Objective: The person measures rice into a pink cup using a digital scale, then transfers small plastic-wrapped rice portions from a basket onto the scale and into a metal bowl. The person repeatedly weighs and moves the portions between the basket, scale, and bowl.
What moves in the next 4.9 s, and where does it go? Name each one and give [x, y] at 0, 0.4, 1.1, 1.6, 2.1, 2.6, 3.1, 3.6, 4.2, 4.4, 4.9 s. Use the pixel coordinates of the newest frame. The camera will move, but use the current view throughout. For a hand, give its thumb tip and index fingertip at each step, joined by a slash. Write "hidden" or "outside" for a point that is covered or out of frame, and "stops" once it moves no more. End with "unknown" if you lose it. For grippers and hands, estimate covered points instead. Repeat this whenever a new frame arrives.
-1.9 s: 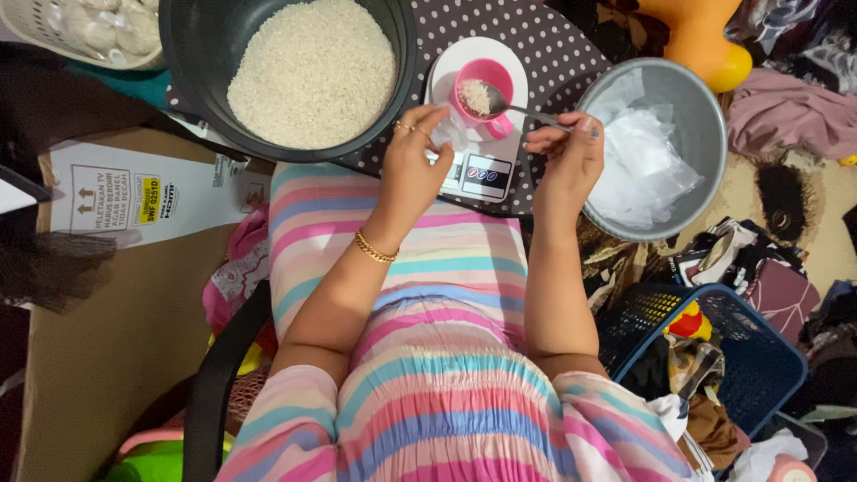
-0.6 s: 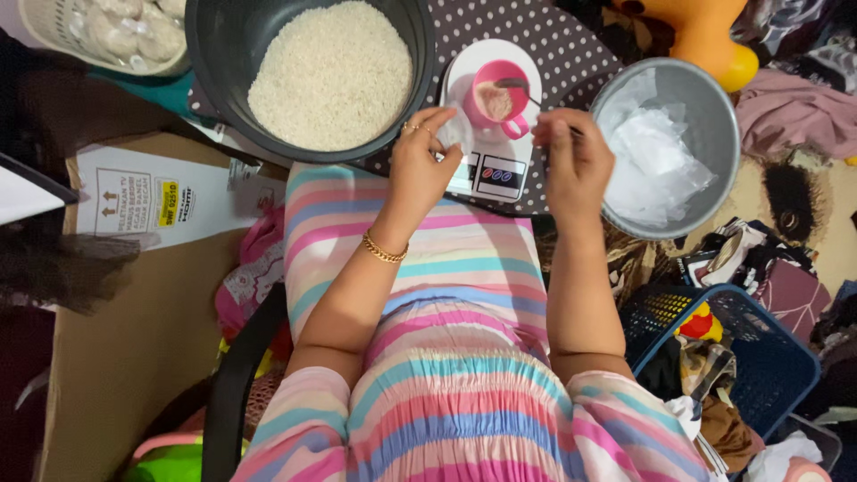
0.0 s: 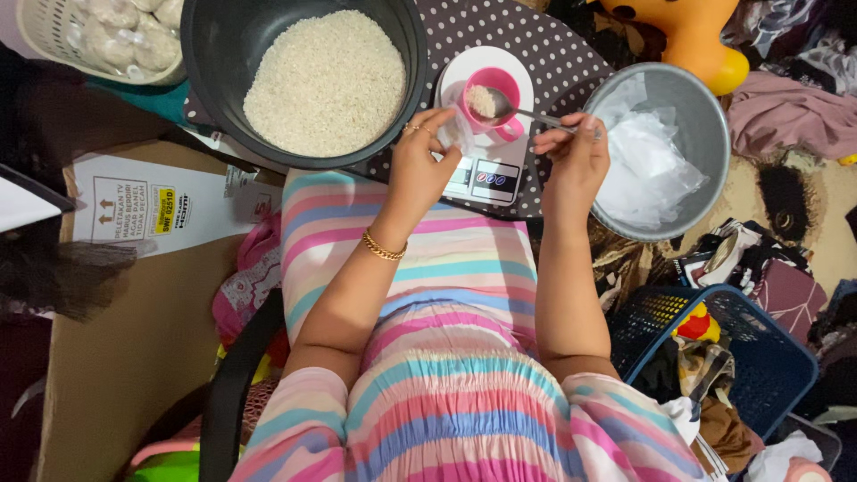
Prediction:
metal spoon: [525, 114] [524, 117] [501, 122] [512, 124] [529, 117] [499, 138] [527, 98] [515, 122] [525, 119] [504, 130] [509, 90]
right hand: [594, 121]/[567, 123] [608, 126]/[579, 128] [557, 143]/[539, 142] [555, 122]/[534, 126] [611, 123]/[581, 125] [557, 139]/[536, 144] [563, 125]/[550, 120] [569, 125]/[543, 125] [608, 124]/[576, 126] [570, 127]/[546, 132] [526, 109]/[524, 108]

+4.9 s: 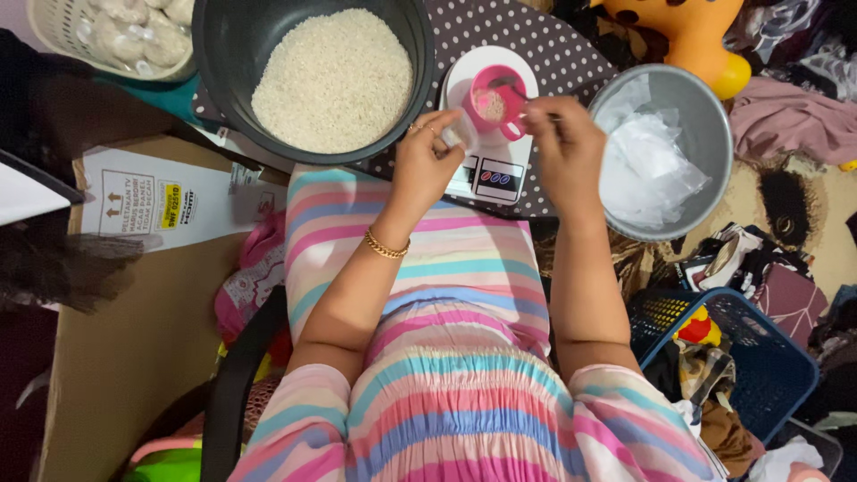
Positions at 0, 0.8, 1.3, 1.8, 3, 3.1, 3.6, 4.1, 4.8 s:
metal spoon: [516, 91] [531, 113] [519, 126] [528, 100] [527, 122] [520, 126] [496, 130] [495, 99] [525, 114]
right hand: [532, 110]/[530, 109] [611, 114]/[580, 118] [606, 123]/[575, 129] [566, 118]/[551, 117] [613, 120]/[583, 125] [609, 122]/[578, 129] [534, 142]/[522, 141] [500, 108]/[502, 103] [599, 107]/[572, 112]

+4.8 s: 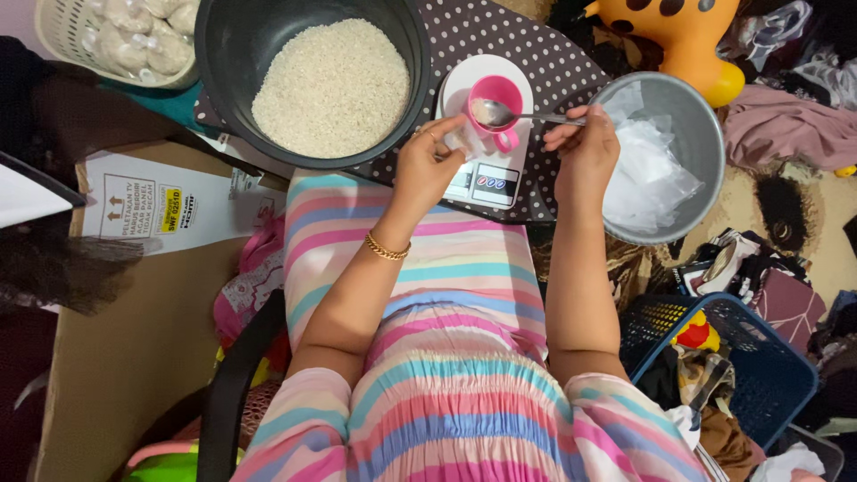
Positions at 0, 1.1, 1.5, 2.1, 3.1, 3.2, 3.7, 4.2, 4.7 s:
metal spoon: [528, 116] [398, 85] [418, 93] stops
pink plastic cup: [494, 106] [494, 106] [494, 106] [494, 106] [507, 123] [507, 123] [485, 138] [499, 101] [535, 57]
small clear rice bag: [465, 139] [458, 142] [453, 147] [474, 154] [472, 153] [472, 152] [454, 153] [465, 155] [459, 164]
left hand: [462, 152]/[462, 119] [458, 157]/[457, 130] [439, 155]/[448, 131] [456, 161]/[471, 142] [466, 160]/[469, 136] [466, 162]/[469, 137] [468, 158]/[465, 135] [460, 167]/[467, 140] [454, 179]/[464, 147]
right hand: [600, 110]/[574, 115] [462, 85]/[451, 85] [473, 73]/[495, 55] [498, 145]/[502, 141] [515, 159]/[523, 159] [512, 161]/[521, 160] [505, 166]/[510, 160] [527, 118]/[522, 126] [473, 169]/[478, 149]

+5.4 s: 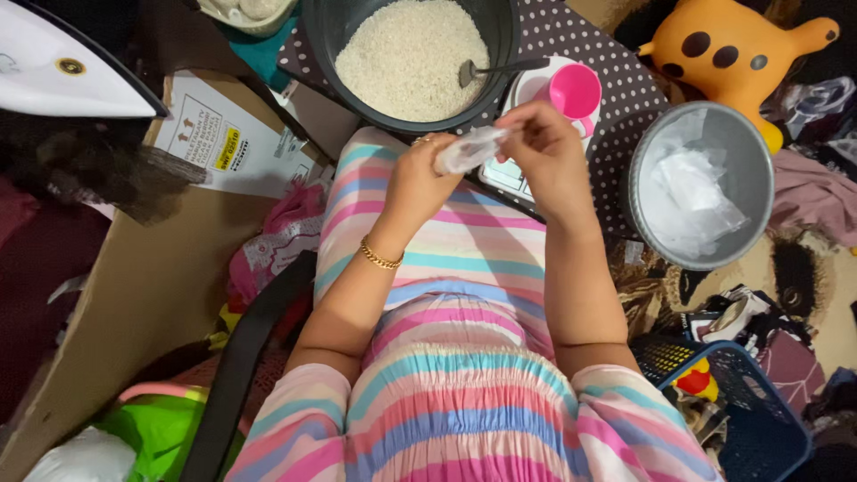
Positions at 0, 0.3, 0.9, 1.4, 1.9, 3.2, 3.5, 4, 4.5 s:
small clear rice bag: [470, 150] [485, 146] [479, 153] [480, 140] [495, 135] [470, 161] [478, 165] [497, 160] [500, 160]
left hand: [463, 164]/[458, 142] [462, 163]/[461, 141] [475, 168]/[461, 154] [453, 161]/[459, 140] [460, 168]/[468, 163] [474, 156]/[487, 136] [490, 170]/[494, 159] [497, 160]/[496, 157] [502, 154]/[496, 152]
right hand: [501, 140]/[502, 127] [509, 158]/[519, 136] [483, 170]/[473, 156] [491, 155]/[505, 102] [538, 144]/[554, 112] [500, 169]/[498, 161] [498, 171]/[503, 158] [505, 167]/[510, 163] [510, 162]/[514, 158]

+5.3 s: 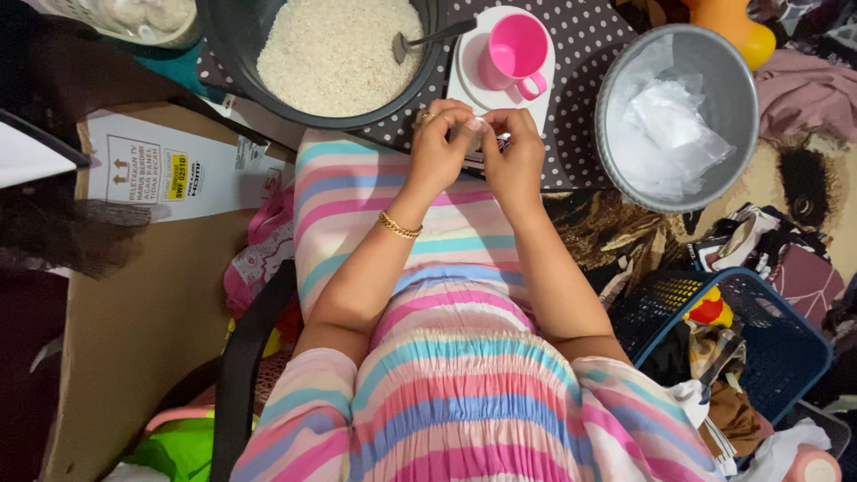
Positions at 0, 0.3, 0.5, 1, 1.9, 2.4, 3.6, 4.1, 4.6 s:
pink plastic cup: [514, 51] [514, 51] [514, 51] [514, 51] [514, 51] [514, 51] [514, 51] [517, 129] [573, 179]
small clear rice bag: [473, 129] [455, 135] [398, 105] outside hidden hidden hidden hidden hidden
white digital kitchen scale: [498, 90] [498, 90] [498, 90] [498, 90] [498, 90] [520, 113] [508, 111] [484, 130] [496, 165]
left hand: [473, 121]/[470, 121] [455, 127]/[471, 124] [403, 103]/[413, 93] outside outside [510, 129]/[530, 85] [486, 139]/[466, 67] [462, 120]/[451, 98] [468, 153]/[456, 127]
right hand: [483, 122]/[488, 119] [466, 123]/[475, 116] [409, 105]/[411, 88] [496, 45]/[499, 22] [549, 106]/[575, 89] [546, 154]/[543, 140] [543, 123]/[571, 96] [533, 128]/[529, 118] [591, 181]/[584, 161]

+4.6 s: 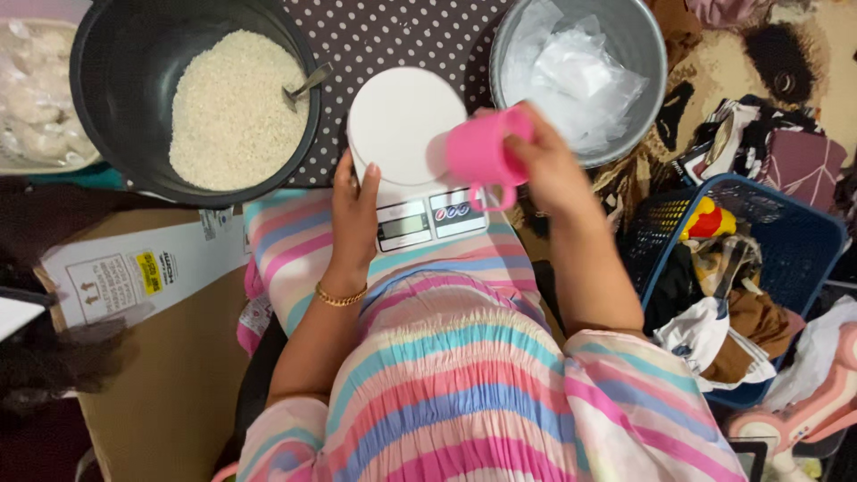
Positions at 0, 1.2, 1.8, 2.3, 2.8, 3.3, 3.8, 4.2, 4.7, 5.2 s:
pink plastic cup: [486, 150] [673, 48] [683, 67] [700, 60] [88, 66] stops
white digital kitchen scale: [416, 159] [412, 50] [604, 62] [695, 40] [12, 213] [12, 213] [12, 213] [12, 213] [18, 216] outside
grey bowl of plastic bags: [578, 76] [578, 76] [578, 76] [578, 76] [581, 66] [509, 24] [212, 78] [216, 100] [165, 122] [165, 122]
left hand: [374, 165]/[359, 141] [387, 12]/outside [544, 60]/[535, 40] [522, 91]/[526, 70] [385, 151]/[395, 134] [243, 196]/[220, 187] [214, 196]/[182, 179] [218, 201]/[193, 170] [222, 190]/[199, 170] [227, 184]/[197, 171]
right hand: [508, 144]/[495, 126] [724, 23]/[718, 3] [659, 78]/[660, 66] [681, 78]/[675, 79] [629, 118]/[637, 88] [605, 60]/outside [352, 40]/outside [312, 86]/[317, 44] [285, 171]/[218, 143] [266, 157]/[195, 155]

